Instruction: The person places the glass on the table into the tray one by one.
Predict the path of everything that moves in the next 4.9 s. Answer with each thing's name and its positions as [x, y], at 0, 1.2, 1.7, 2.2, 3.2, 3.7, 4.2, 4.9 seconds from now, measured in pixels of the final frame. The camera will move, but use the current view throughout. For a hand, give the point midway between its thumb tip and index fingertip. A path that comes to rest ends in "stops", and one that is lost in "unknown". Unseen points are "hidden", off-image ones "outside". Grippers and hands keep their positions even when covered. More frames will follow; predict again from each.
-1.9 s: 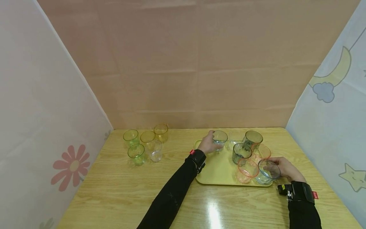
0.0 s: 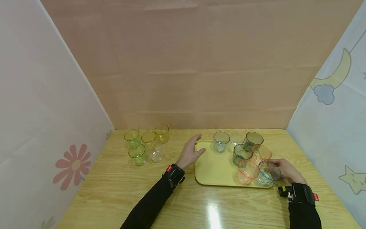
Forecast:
green glass: [138, 155] [138, 155] [138, 155] [138, 155] [136, 152] [133, 143] [148, 139] [181, 140]
left hand: [206, 142] [158, 140] [143, 140] [140, 145] [137, 150] [137, 141] [153, 137] [186, 140]

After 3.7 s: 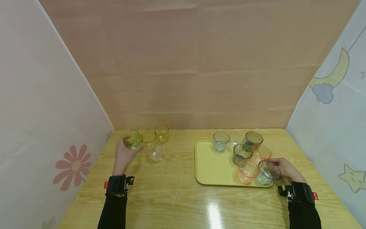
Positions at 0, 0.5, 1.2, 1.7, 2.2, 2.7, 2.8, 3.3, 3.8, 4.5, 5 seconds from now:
green glass: [133, 143] [148, 139] [181, 140] [199, 145] [212, 149] [219, 152] [220, 152] [223, 154] stops
left hand: [137, 141] [153, 137] [186, 140] [204, 145] [217, 150] [223, 151] [224, 152] [225, 154] [225, 156] [226, 156] [217, 153]

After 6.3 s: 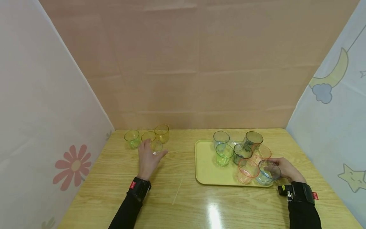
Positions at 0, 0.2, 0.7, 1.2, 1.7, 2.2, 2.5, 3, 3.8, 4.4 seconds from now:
clear glass: [156, 150] [156, 150] [156, 150] [156, 150] [158, 148] [166, 147] [176, 149] [196, 153] [213, 165] [223, 171]
left hand: [160, 146] [159, 148] [157, 151] [157, 150] [159, 148] [169, 147] [180, 148] [202, 154] [221, 166] [228, 174]

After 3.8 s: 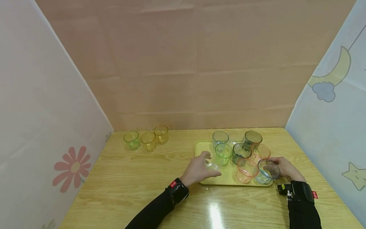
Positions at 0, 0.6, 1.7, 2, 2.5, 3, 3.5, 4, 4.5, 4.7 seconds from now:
clear glass: [212, 165] [222, 171] [227, 171] stops
left hand: [220, 166] [227, 174] [231, 173] [228, 172] [216, 161] [197, 150] [178, 141] [152, 136] [133, 137] [130, 137]

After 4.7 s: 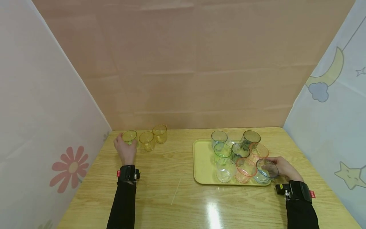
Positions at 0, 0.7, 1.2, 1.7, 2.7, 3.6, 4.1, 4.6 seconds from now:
green glass: [130, 139] [131, 139] [131, 139] [127, 140] [127, 132] [161, 132] [177, 135] [189, 138]
left hand: [129, 137] [129, 138] [130, 139] [127, 139] [130, 128] [166, 130] [182, 134] [195, 135]

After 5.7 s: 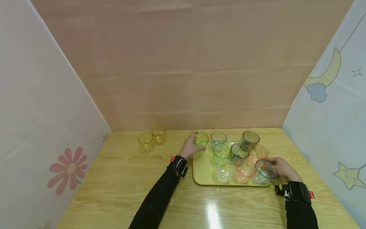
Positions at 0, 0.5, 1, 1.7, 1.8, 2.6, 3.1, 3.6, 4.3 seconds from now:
left hand: [205, 140] [204, 139] [202, 139] [191, 140] [189, 140] [159, 135] [148, 140] stops

